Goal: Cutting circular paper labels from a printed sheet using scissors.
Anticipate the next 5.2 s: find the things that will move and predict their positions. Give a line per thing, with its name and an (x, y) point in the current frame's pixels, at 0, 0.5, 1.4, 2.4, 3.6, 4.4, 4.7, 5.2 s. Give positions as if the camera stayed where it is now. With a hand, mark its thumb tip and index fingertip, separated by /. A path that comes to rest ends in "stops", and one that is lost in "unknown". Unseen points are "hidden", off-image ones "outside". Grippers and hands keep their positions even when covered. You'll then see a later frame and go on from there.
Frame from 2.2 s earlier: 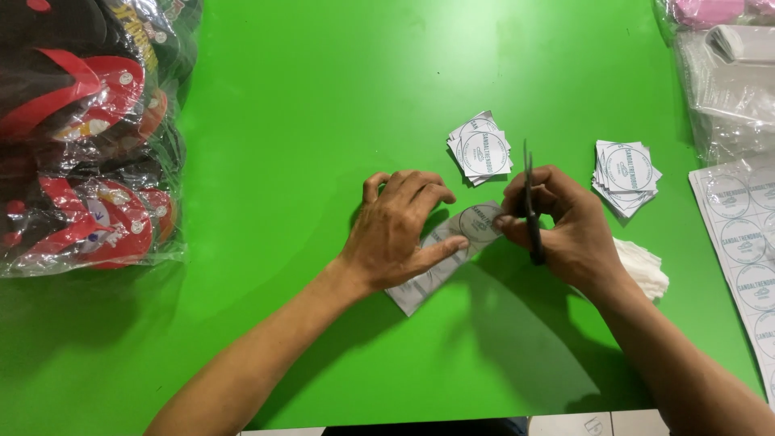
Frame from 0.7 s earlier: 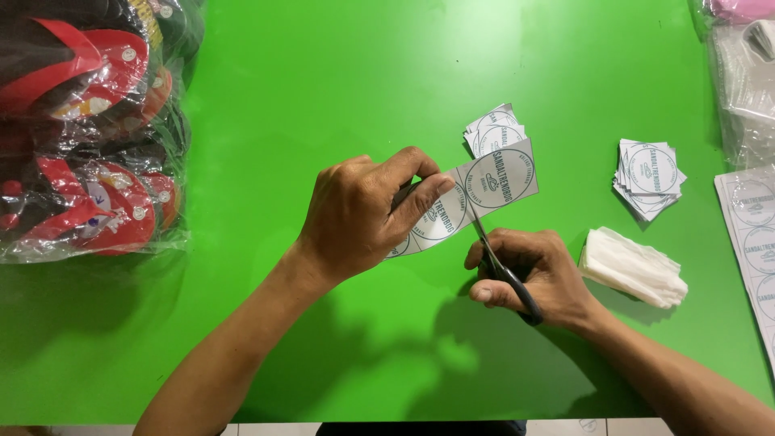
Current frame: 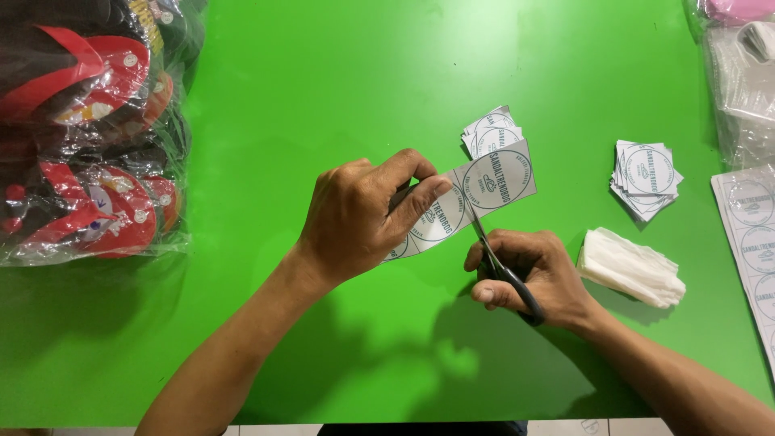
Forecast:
white printed label strip: (458, 205) (459, 203) (457, 202) (458, 210) (459, 214) (460, 215) (460, 214) (464, 223)
left hand: (440, 178)/(427, 188) (440, 179)/(424, 195) (441, 177)/(425, 193) (444, 184)/(428, 202) (448, 190)/(433, 207) (451, 192)/(435, 208) (451, 192)/(435, 208) (456, 198)/(440, 214)
right hand: (472, 294)/(470, 269) (469, 296)/(470, 271) (469, 286)/(473, 270) (465, 285)/(469, 270) (465, 281)/(472, 269) stops

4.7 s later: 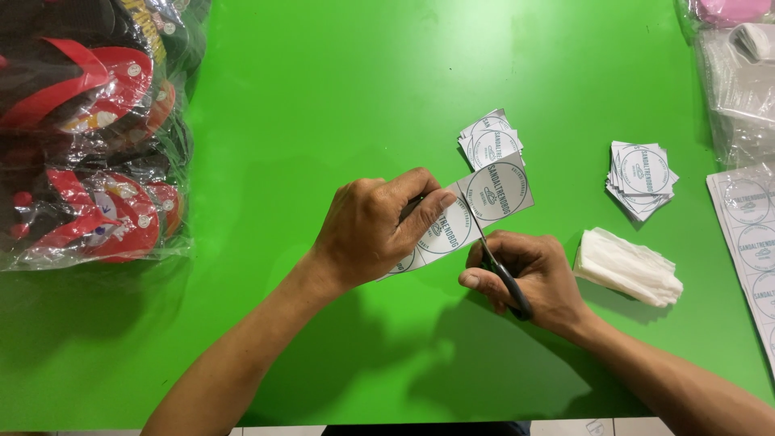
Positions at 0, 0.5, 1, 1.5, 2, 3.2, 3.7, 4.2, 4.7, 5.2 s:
black-handled scissors: (493, 260) (496, 262) (496, 262) (497, 262) (496, 260) (552, 203) (486, 268) (491, 267) stops
white printed label strip: (455, 216) (460, 224) (460, 225) (461, 225) (461, 226) (468, 189) (449, 173) (469, 191) stops
left hand: (446, 194)/(431, 210) (451, 200)/(436, 215) (453, 199)/(438, 215) (454, 205)/(439, 217) (456, 205)/(441, 218) (448, 205)/(442, 232) (438, 192)/(434, 228) (454, 211)/(438, 243) stops
right hand: (461, 277)/(474, 272) (466, 279)/(474, 267) (462, 277)/(472, 268) (465, 278)/(474, 268) (464, 277)/(473, 269) (499, 213)/(513, 191) (461, 293)/(460, 267) stops

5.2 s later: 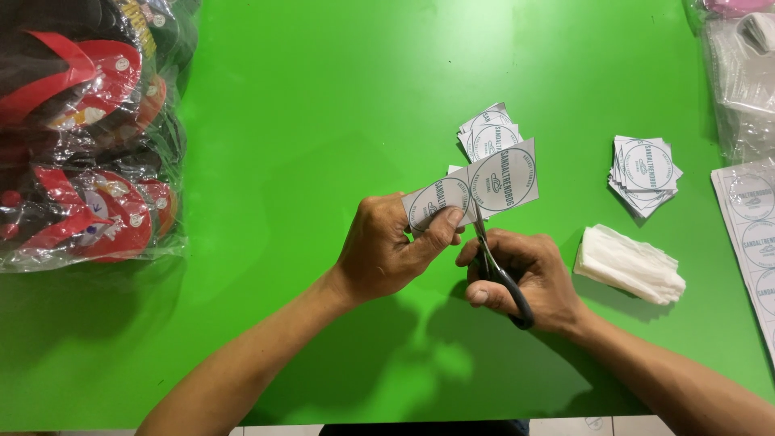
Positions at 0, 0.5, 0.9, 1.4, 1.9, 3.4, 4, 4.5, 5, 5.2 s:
white printed label strip: (470, 188) (470, 189) (470, 188) (470, 188) (470, 187) (469, 200) (470, 200) (474, 206) stops
right hand: (466, 292)/(464, 265) (465, 293)/(462, 265) (470, 289)/(467, 264) (466, 290)/(469, 269) (465, 286)/(472, 272) stops

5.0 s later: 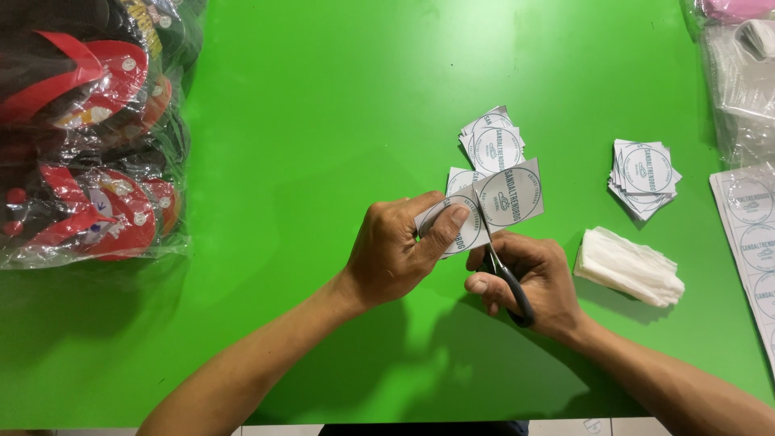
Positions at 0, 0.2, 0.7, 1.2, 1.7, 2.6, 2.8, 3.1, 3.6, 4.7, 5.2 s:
black-handled scissors: (498, 265) (498, 265) (498, 263) (495, 264) (496, 264) (496, 262) (492, 254) (534, 228) (500, 282) (485, 299) (485, 299)
white printed label strip: (477, 210) (477, 210) (474, 211) (470, 219) (470, 219) (468, 218) (446, 221) (425, 194) (443, 199) (449, 203) (454, 209)
square printed paper label: (463, 183) (463, 183) (463, 183) (463, 183) (463, 183) (463, 183) (463, 183) (463, 183) (463, 183) (463, 183) (471, 215)
left hand: (460, 207)/(442, 241) (460, 207)/(442, 241) (458, 205)/(449, 228) (455, 201)/(448, 229) (455, 201)/(450, 227) (456, 198)/(451, 225) (447, 188)/(443, 216) (421, 171)/(419, 192) (444, 206)/(436, 182) (456, 224)/(455, 178) (454, 230)/(469, 195)
right hand: (467, 283)/(478, 275) (465, 280)/(478, 276) (465, 281)/(476, 273) (464, 287)/(471, 272) (463, 282)/(472, 272) (462, 280)/(471, 271) (460, 269)/(468, 264) (497, 237)/(510, 211) (511, 320)/(493, 267) (503, 231)/(510, 189) (480, 232)/(493, 187)

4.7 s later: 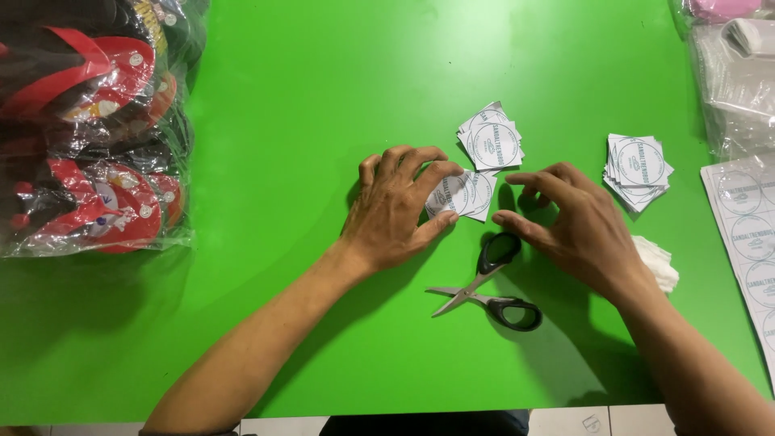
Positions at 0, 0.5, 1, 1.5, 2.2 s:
white printed label strip: (449, 196) (454, 203) (461, 211) (473, 202) (521, 156)
square printed paper label: (480, 195) (478, 199) (473, 210) (473, 204) (520, 156)
square printed paper label: (466, 195) (466, 201) (465, 211) (473, 202) (520, 156)
left hand: (456, 216)/(455, 172) (455, 223)/(469, 187) (456, 228)/(471, 192) (457, 202)/(452, 166) (456, 195)/(449, 183)
right hand: (503, 223)/(509, 183) (480, 224)/(492, 181) (473, 231)/(482, 187) (486, 209)/(489, 198) (533, 145)/(532, 141)

